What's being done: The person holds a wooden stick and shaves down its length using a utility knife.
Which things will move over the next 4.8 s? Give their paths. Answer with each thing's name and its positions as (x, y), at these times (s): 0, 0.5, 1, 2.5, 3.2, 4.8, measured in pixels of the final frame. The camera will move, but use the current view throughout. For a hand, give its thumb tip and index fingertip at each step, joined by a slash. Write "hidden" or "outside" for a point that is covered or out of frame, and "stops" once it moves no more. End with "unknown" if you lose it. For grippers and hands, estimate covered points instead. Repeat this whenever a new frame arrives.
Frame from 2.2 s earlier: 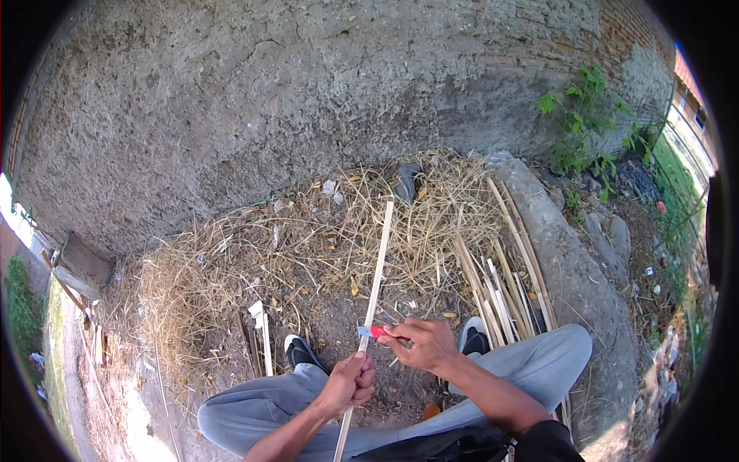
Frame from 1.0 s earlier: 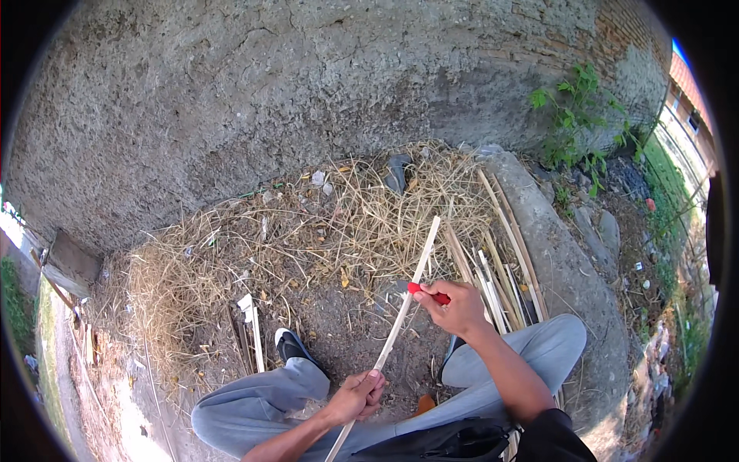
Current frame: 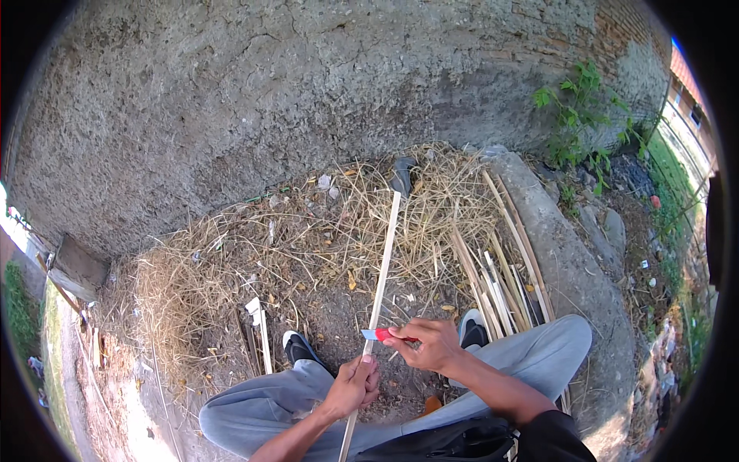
long thin wooden stick: (375, 318) (374, 321) (388, 329) (378, 319) (385, 318) (378, 339)
red utility knife: (387, 335) (387, 335) (415, 300) (491, 245) (425, 287) (455, 254)
left hand: (370, 356)/(371, 375) (373, 359)/(375, 376) (382, 365)/(384, 384) (365, 365)/(368, 384) (368, 361)/(378, 372) (368, 372)/(371, 387)
right hand: (388, 342)/(399, 337) (389, 341)/(399, 336) (411, 304)/(420, 299) (490, 244)/(487, 250) (422, 286)/(431, 286) (457, 264)/(460, 262)

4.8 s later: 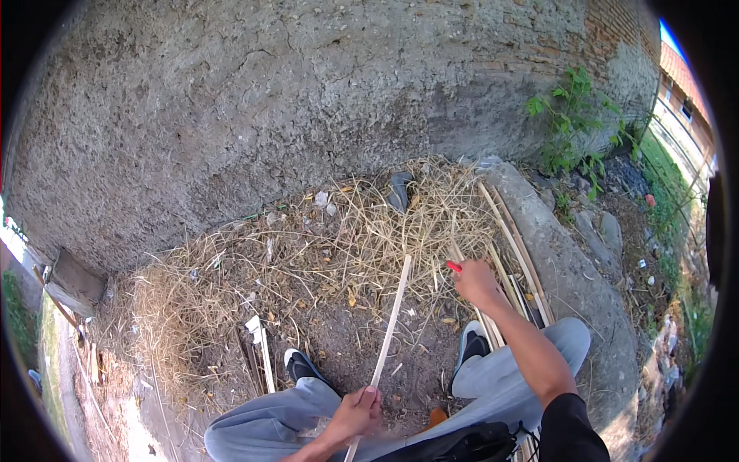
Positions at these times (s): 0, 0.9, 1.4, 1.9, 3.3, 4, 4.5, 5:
long thin wooden stick: (382, 356) (403, 347) (368, 332) (372, 331) (377, 336) (378, 343) stops
red utility knife: (455, 268) (471, 263) (395, 336) (390, 341) (391, 341) (392, 334) (394, 330) (397, 324)
left hand: (374, 389)/(377, 403) (383, 403)/(388, 419) (362, 359)/(374, 372) (371, 352)/(379, 365) (378, 357)/(379, 368) (381, 361)/(386, 375) (382, 363)/(380, 373) (385, 369)/(382, 379)
right hand: (457, 278)/(460, 275) (475, 270)/(478, 269) (399, 340)/(403, 334) (402, 339)/(400, 333) (399, 336)/(400, 330) (400, 334)/(402, 328) (401, 326)/(404, 324) (407, 322)/(408, 323)

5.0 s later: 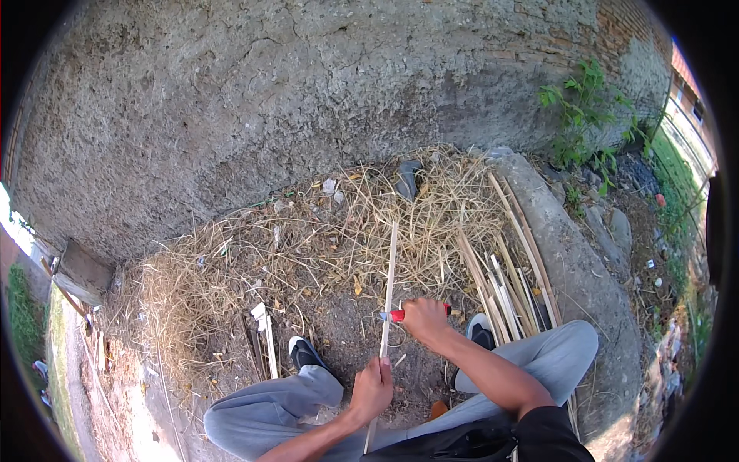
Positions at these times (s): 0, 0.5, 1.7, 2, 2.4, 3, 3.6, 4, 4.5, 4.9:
long thin wooden stick: (385, 336) (387, 338) (402, 359) (402, 357) (388, 341) (371, 326) (375, 322) (376, 320) (386, 323) (385, 324)
red utility knife: (401, 315) (403, 311) (450, 266) (445, 270) (476, 255) (423, 290) (400, 330) (422, 303) stops
left hand: (385, 361)/(383, 371) (387, 368)/(385, 377) (390, 393)/(388, 402) (382, 396)/(380, 407) (367, 378)/(370, 394) (360, 354)/(368, 370) (366, 345)/(378, 360) (365, 347)/(378, 363) (382, 359)/(390, 361) (386, 363)/(392, 362)
right hand: (410, 313)/(411, 314) (413, 311)/(413, 312) (455, 273)/(457, 273) (453, 275)/(453, 275) (474, 265)/(481, 266) (411, 293)/(424, 300) (403, 334)/(409, 333) (393, 313)/(399, 306) (392, 307)/(392, 307) (393, 308)/(387, 306)

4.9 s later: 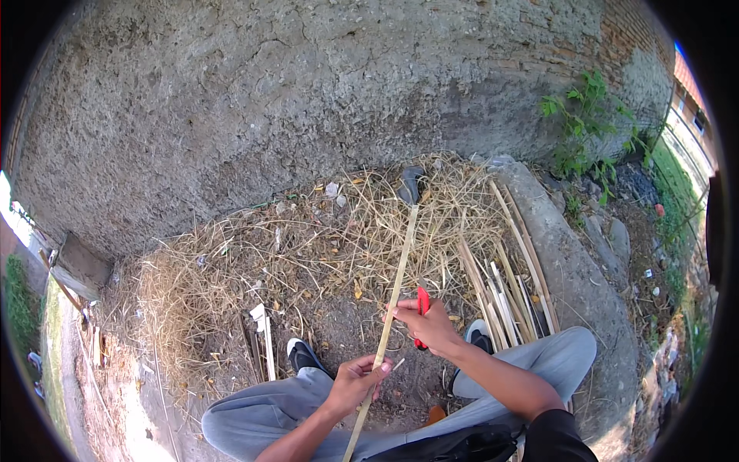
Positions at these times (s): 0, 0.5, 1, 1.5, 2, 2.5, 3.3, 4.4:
long thin wooden stick: (387, 327) (389, 326) (391, 316) (383, 323) (386, 320) (385, 327) (387, 332) (404, 344)
red utility knife: (424, 310) (426, 308) (432, 301) (399, 334) (400, 331) (401, 335) (402, 334) (440, 286)
left hand: (388, 365)/(393, 364) (384, 363)/(395, 360) (374, 367)/(385, 376) (374, 362)/(378, 373) (373, 353)/(376, 372) (378, 355)/(378, 376) (381, 362)/(383, 380) (383, 394)/(383, 414)
right hand: (395, 310)/(389, 309) (394, 310)/(397, 310) (403, 300)/(408, 306) (400, 336)/(408, 336) (411, 336)/(412, 334) (411, 335)/(411, 336) (412, 331)/(411, 326) (449, 287)/(449, 288)

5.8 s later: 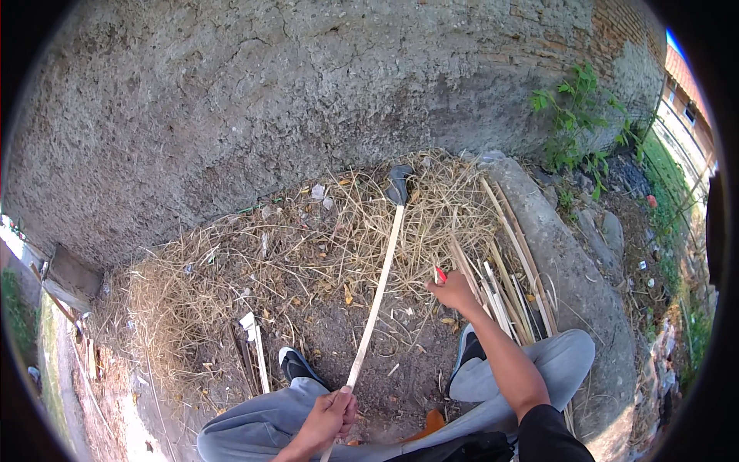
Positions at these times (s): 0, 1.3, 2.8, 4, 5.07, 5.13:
long thin wooden stick: (369, 328) (365, 343) (367, 338) (388, 347) (282, 376) (286, 378)
red utility knife: (442, 276) (384, 336) (385, 331) (415, 294) (420, 326) (421, 341)
left hand: (348, 389)/(348, 410) (365, 373)/(362, 381) (362, 377)/(363, 381) (374, 406)/(369, 411) (254, 402)/(246, 396) (253, 396)/(244, 389)
right hand: (429, 287)/(441, 292) (394, 339)/(395, 333) (390, 336)/(390, 329) (426, 293)/(426, 296) (397, 306)/(407, 285) (400, 320)/(406, 299)

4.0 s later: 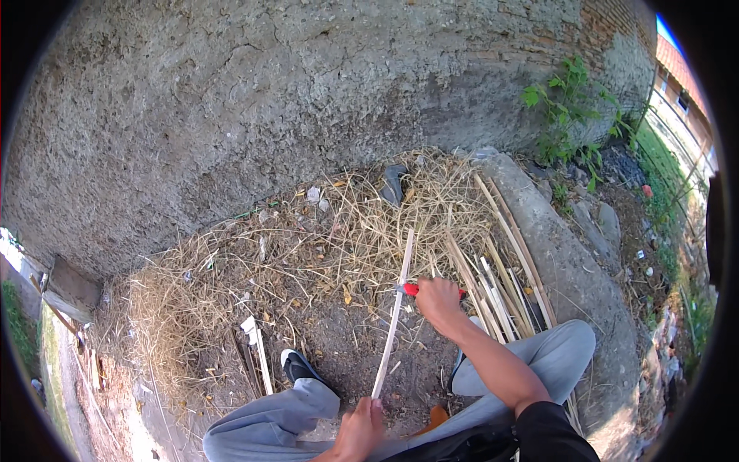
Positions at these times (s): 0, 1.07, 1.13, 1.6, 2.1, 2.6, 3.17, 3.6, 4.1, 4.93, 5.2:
long thin wooden stick: (389, 343) (285, 374) (289, 376) (321, 369) (325, 356) (382, 106) (482, 156) (454, 139) (417, 261) (382, 293) (368, 314)
red utility knife: (415, 290) (419, 320) (421, 333) (484, 317) (479, 308) (472, 283) (467, 292) (441, 325) (457, 301) (408, 329) (400, 332)
left hand: (378, 402)/(374, 407) (259, 402)/(251, 396) (258, 396)/(249, 388) (309, 373)/(288, 365) (312, 358)/(300, 353) outside outside (464, 236)/(449, 223) (380, 347)/(397, 339) (366, 361)/(379, 363) (353, 366)/(369, 371)
right hand: (425, 288)/(425, 292) (396, 301)/(405, 280) (399, 314)/(403, 293) (464, 299)/(468, 282) (467, 289)/(474, 283) (449, 277)/(440, 288) (467, 268)/(451, 283) (426, 310)/(415, 323) (433, 294)/(419, 289) (383, 339)/(386, 317) (399, 338)/(408, 320)

